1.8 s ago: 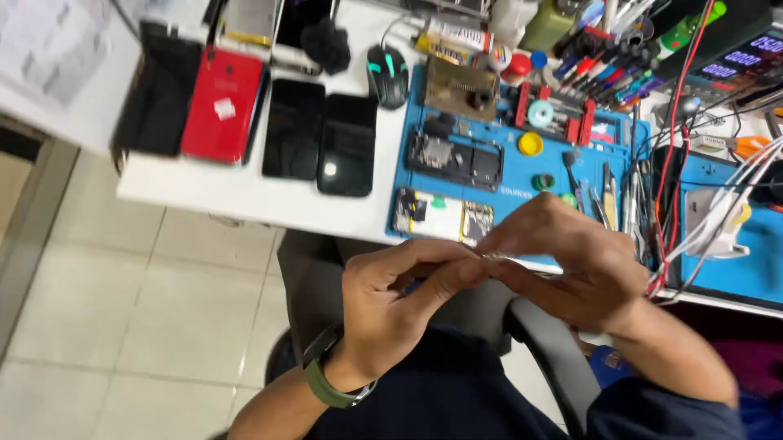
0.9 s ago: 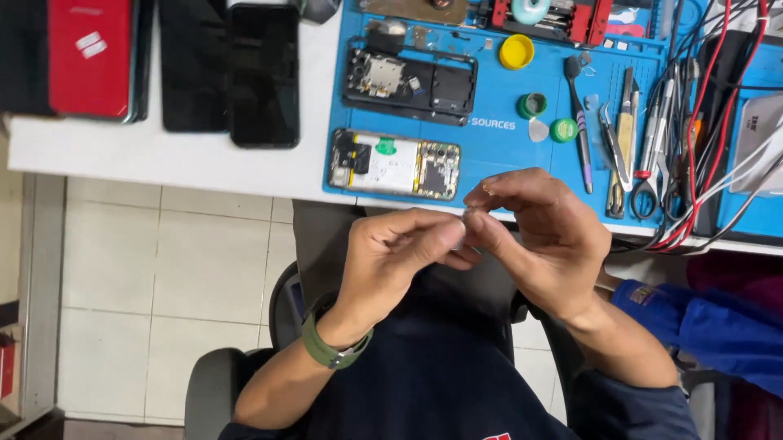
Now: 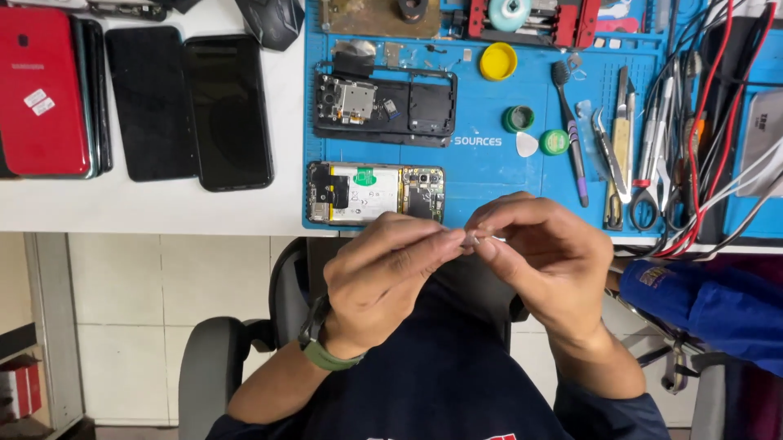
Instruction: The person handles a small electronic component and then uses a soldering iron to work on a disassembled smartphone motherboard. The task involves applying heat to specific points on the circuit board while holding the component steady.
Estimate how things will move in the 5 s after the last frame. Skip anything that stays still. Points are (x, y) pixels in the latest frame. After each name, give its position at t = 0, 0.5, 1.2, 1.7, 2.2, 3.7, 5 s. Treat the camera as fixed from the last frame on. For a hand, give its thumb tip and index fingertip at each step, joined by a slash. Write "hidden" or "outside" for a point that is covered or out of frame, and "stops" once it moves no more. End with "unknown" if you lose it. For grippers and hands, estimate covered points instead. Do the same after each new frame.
small strip of component tape: (477, 238) (487, 254) (473, 247) (466, 242) (469, 244) (471, 243) (455, 235)
left hand: (454, 249)/(451, 231) (468, 252)/(477, 240) (454, 243)/(463, 228) (451, 246)/(455, 224) (451, 246)/(460, 229) (453, 245)/(462, 228) (439, 233)/(449, 230)
right hand: (478, 245)/(484, 228) (495, 256)/(482, 247) (483, 250)/(472, 241) (475, 245)/(467, 235) (477, 244)/(467, 239) (473, 249)/(467, 241) (466, 260)/(458, 243)

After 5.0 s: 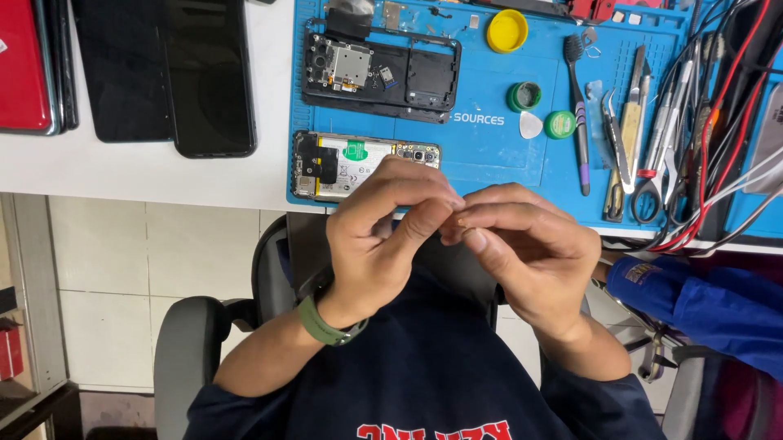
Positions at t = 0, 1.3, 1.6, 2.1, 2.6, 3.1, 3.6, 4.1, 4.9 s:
small strip of component tape: (458, 210) (444, 206) (458, 226) (449, 223) (448, 221) (446, 222) (452, 218) (452, 221) (447, 196)
cream utility knife: (629, 132) (703, 108) (514, 249) (475, 242) (473, 241) (468, 238) (472, 233) (468, 234) (465, 206)
left hand: (441, 206)/(452, 204) (435, 217)/(419, 191) (449, 244)/(433, 220) (444, 239)/(421, 219) (444, 238)/(418, 220) (442, 237)/(417, 218) (447, 235)/(420, 214) (443, 234)/(426, 226) (435, 206)/(426, 191)
right hand: (468, 238)/(460, 219) (734, 70)/(761, 44) (490, 254)/(519, 233) (474, 248)/(488, 228) (472, 250)/(486, 228) (471, 250)/(478, 226) (474, 246)/(483, 228) (472, 247)/(478, 228) (450, 201)/(469, 206)

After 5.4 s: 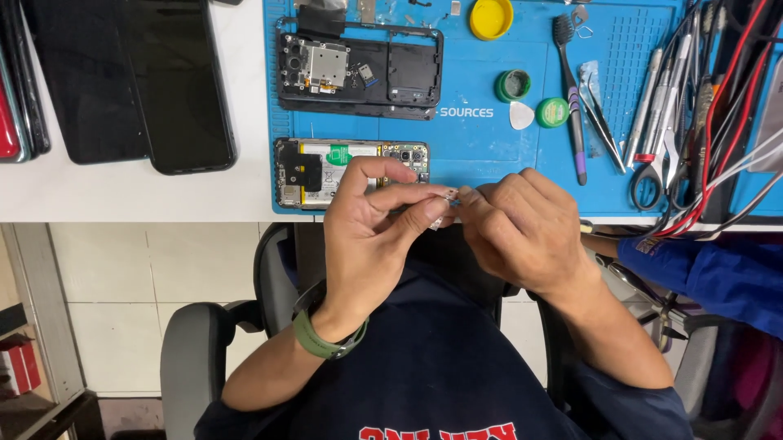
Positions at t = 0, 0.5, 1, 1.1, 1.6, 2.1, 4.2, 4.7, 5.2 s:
small strip of component tape: (447, 205) (462, 179) hidden hidden hidden hidden (235, 108) stops
cream utility knife: (465, 205) (489, 199) (596, 196) (592, 197) (661, 88) (654, 131) stops
corded soldering iron: hidden hidden hidden hidden hidden hidden hidden (733, 400) (607, 180)
left hand: (439, 201)/(414, 183) (463, 185)/(436, 168) (463, 138)/(468, 154) (433, 153)/(465, 152) (452, 141)/(467, 118) (215, 87)/(198, 81) (370, 260)/(323, 274) (380, 295)/(367, 306) (366, 284)/(372, 274)
right hand: (465, 196)/(471, 203) (485, 202)/(489, 189) (577, 175)/(587, 161) (575, 171)/(587, 160) (658, 81)/(670, 63) (471, 315)/(475, 307) unknown

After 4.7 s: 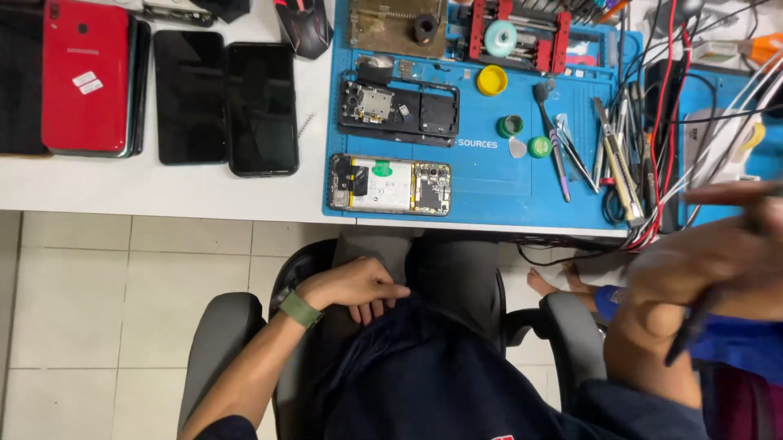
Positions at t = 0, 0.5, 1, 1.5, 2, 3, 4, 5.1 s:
curved metal tweezers: (577, 159) (577, 159) (577, 159) (528, 201) (507, 126) hidden (456, 167) (452, 171)
corded soldering iron: (716, 293) (595, 169) (596, 172) (579, 214) (580, 178) (574, 180) (516, 169) (512, 165)
left hand: (408, 293)/(392, 309) (400, 275)/(400, 274) (421, 257)/(422, 251) (490, 254)/(496, 212) (508, 125)/(505, 119) (494, 108)/(503, 117) (464, 155)/(465, 152) (452, 160)/(447, 152)
right hand: (655, 204)/(636, 180) (577, 138)/(573, 127) (577, 155)/(587, 140) (535, 209)/(560, 200) (556, 174)/(568, 161) (554, 175)/(563, 160) (492, 161)/(493, 154) (488, 162)/(506, 151)

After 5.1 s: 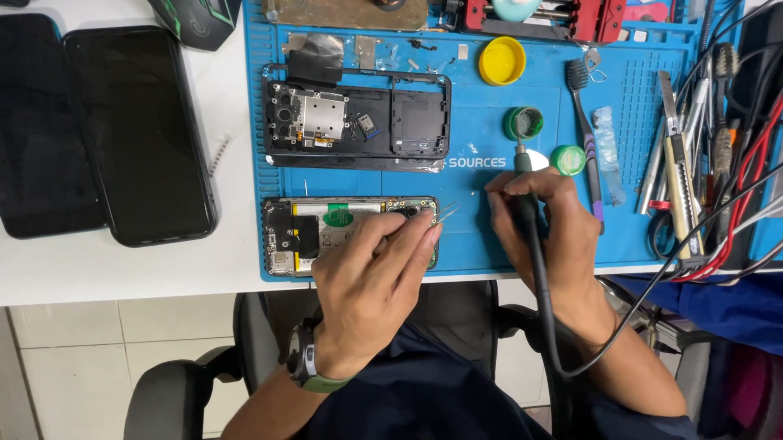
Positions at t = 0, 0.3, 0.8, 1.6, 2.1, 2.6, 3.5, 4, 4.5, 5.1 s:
curved metal tweezers: (440, 216) (459, 212) (469, 195) stops
corded soldering iron: (527, 208) (538, 210) (542, 260) (536, 260) (529, 260) (528, 260) (527, 259) (524, 262) stops
left hand: (435, 227)/(427, 217) (456, 216)/(454, 215) (462, 202)/(459, 204) (463, 200)/(460, 200) stops
right hand: (493, 198)/(519, 190) (498, 219)/(511, 197) (522, 255)/(535, 234) (510, 251)/(519, 229) (507, 249)/(506, 231) (506, 249)/(503, 230) (507, 251)/(503, 231) (503, 250)/(500, 234) stops

